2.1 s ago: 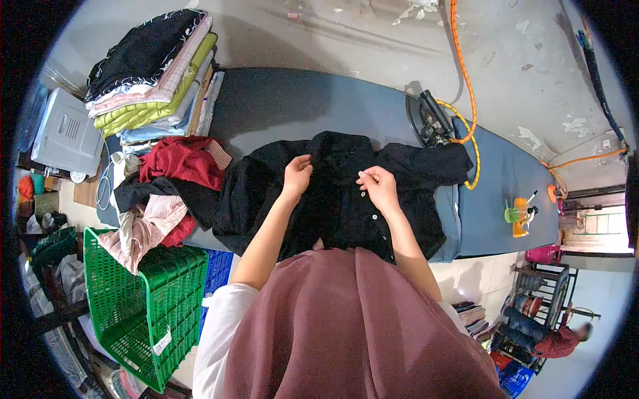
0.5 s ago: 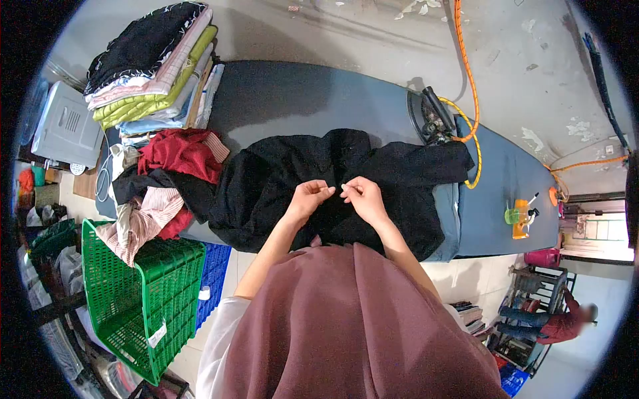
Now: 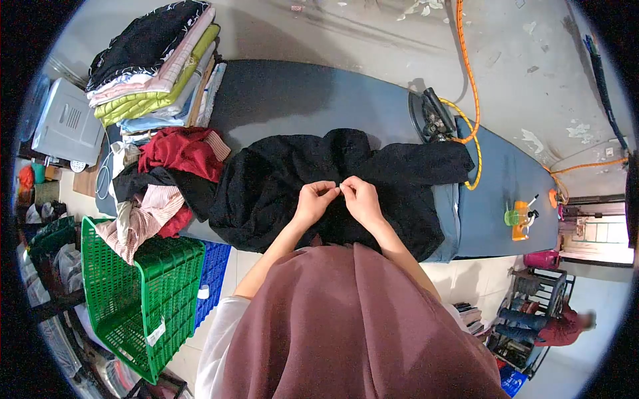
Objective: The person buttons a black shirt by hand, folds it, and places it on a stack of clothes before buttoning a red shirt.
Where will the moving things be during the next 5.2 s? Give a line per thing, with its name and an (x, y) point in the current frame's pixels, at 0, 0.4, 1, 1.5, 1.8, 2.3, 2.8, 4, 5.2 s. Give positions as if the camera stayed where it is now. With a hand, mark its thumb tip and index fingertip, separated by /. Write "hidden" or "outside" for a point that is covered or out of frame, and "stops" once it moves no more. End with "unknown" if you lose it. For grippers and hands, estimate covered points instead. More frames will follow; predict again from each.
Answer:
left hand: (336, 190)/(334, 187) (336, 189)/(335, 187) (340, 180)/(341, 184) (329, 203)/(325, 196) (334, 200)/(329, 195) (329, 213)/(322, 208) (334, 206)/(332, 202) (345, 201)/(340, 198) outside/(347, 378)
right hand: (344, 185)/(344, 186) (344, 186)/(343, 187) (348, 181)/(345, 186) (358, 195)/(360, 189) (353, 197)/(359, 195) (347, 208)/(351, 210) (340, 204)/(341, 207) (350, 196)/(347, 201) (345, 204)/(347, 206)

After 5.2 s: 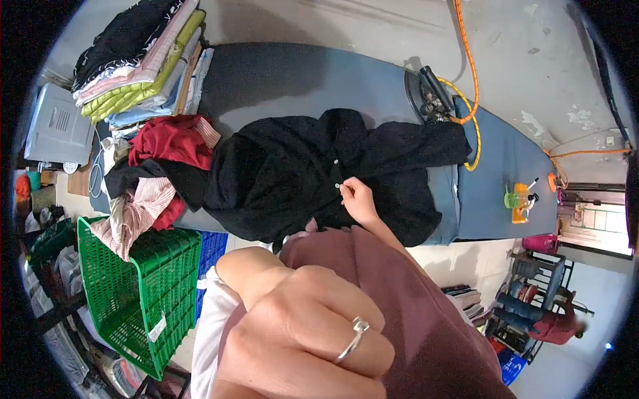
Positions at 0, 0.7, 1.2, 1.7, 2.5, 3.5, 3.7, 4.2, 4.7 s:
black button-up shirt: (327, 175) (328, 173) (326, 177) (327, 177) (341, 133) (329, 125) stops
left hand: outside/(342, 383) outside outside (277, 157)/(251, 137) (306, 101)/(290, 75) (324, 92)/(321, 84) (324, 94)/(321, 89) (327, 97)/(326, 90) (324, 97)/(322, 94)
right hand: (341, 186)/(343, 188) (340, 185)/(342, 187) (390, 154)/(393, 152) (388, 166)/(402, 164) (400, 99)/(425, 88) (341, 108)/(346, 109) (342, 107)/(346, 112) (350, 109)/(353, 114) (346, 104)/(348, 109)

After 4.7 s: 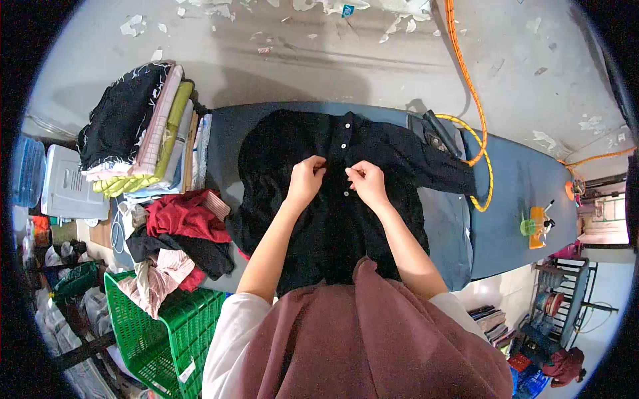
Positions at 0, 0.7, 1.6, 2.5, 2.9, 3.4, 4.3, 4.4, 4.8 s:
left hand: (324, 166)/(322, 162) (321, 175)/(322, 171) (324, 181)/(320, 176) (327, 182)/(325, 178) (328, 179)/(326, 178) (327, 180)/(326, 177) (331, 181)/(328, 178) stops
right hand: (348, 170)/(350, 174) (339, 176)/(342, 180) (332, 179)/(336, 182) (333, 180)/(333, 184) (334, 179)/(334, 183) (335, 179)/(334, 183) (335, 175)/(334, 183) (337, 174)/(335, 182) (339, 175)/(338, 179)

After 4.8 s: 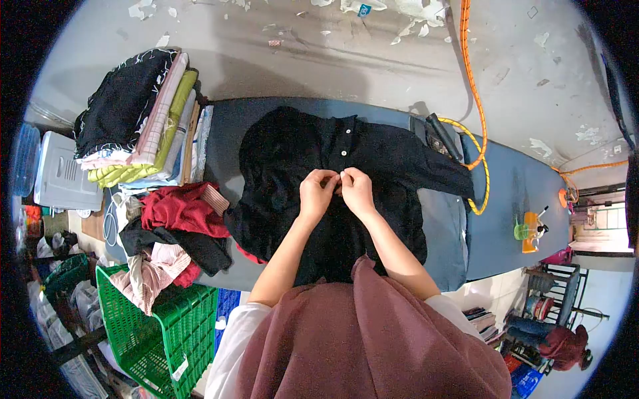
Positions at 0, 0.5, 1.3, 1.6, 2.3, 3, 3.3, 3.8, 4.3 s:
black button-up shirt: (335, 197) (335, 195) (335, 195) (336, 195) (336, 195) (337, 207) stops
left hand: (337, 177)/(334, 174) (336, 177)/(333, 176) (335, 172)/(331, 173) (338, 172)/(333, 173) (336, 169)/(333, 169) (309, 242)/(300, 230) (267, 215)/(263, 208) (223, 200)/(213, 197) (259, 213)/(252, 208)
right hand: (342, 173)/(341, 177) (340, 182)/(341, 176) (338, 178)/(339, 175) (341, 177)/(342, 176) (343, 169)/(340, 170) (359, 234)/(365, 229) (361, 232)/(365, 232) stops

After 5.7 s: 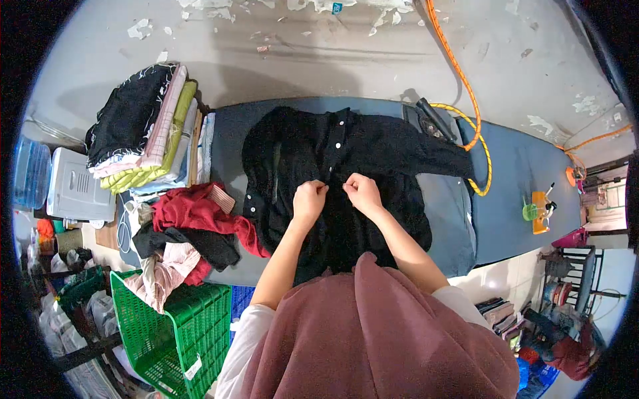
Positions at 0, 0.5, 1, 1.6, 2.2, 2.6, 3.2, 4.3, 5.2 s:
left hand: (325, 188)/(323, 186) (332, 191)/(326, 190) (331, 193)/(330, 193) (334, 192)/(331, 190) (335, 190)/(330, 188) (335, 189)/(335, 187) (334, 190)/(336, 194) (321, 221)/(320, 207) (329, 215)/(326, 212)
right hand: (345, 186)/(349, 188) (339, 194)/(342, 196) (338, 192)/(339, 198) (334, 186)/(333, 192) (338, 182)/(336, 188) (342, 182)/(340, 191) (340, 191)/(339, 198) (346, 207)/(347, 205) (342, 222)/(345, 221)

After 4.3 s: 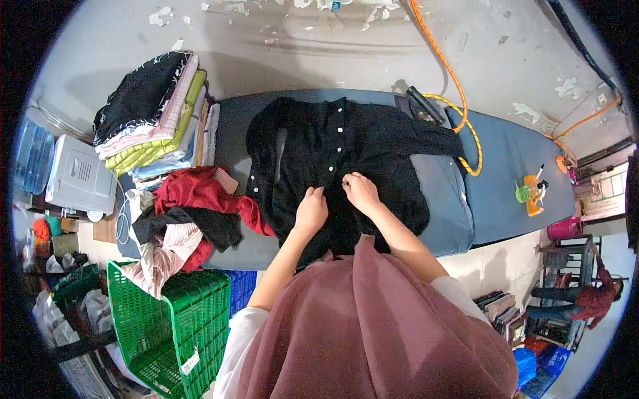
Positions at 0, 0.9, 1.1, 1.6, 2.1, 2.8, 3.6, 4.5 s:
left hand: (322, 198)/(321, 186) (331, 190)/(327, 189) (330, 194)/(325, 192) (331, 196)/(328, 195) (330, 194)/(332, 193) (336, 194)/(334, 193) (332, 187)/(336, 188) (322, 221)/(317, 216)
right hand: (346, 185)/(346, 183) (343, 197)/(346, 197) (336, 196)/(340, 198) (335, 195)/(339, 199) (337, 192)/(338, 197) (338, 186)/(340, 195) (342, 184)/(341, 193) (348, 213)/(353, 204)

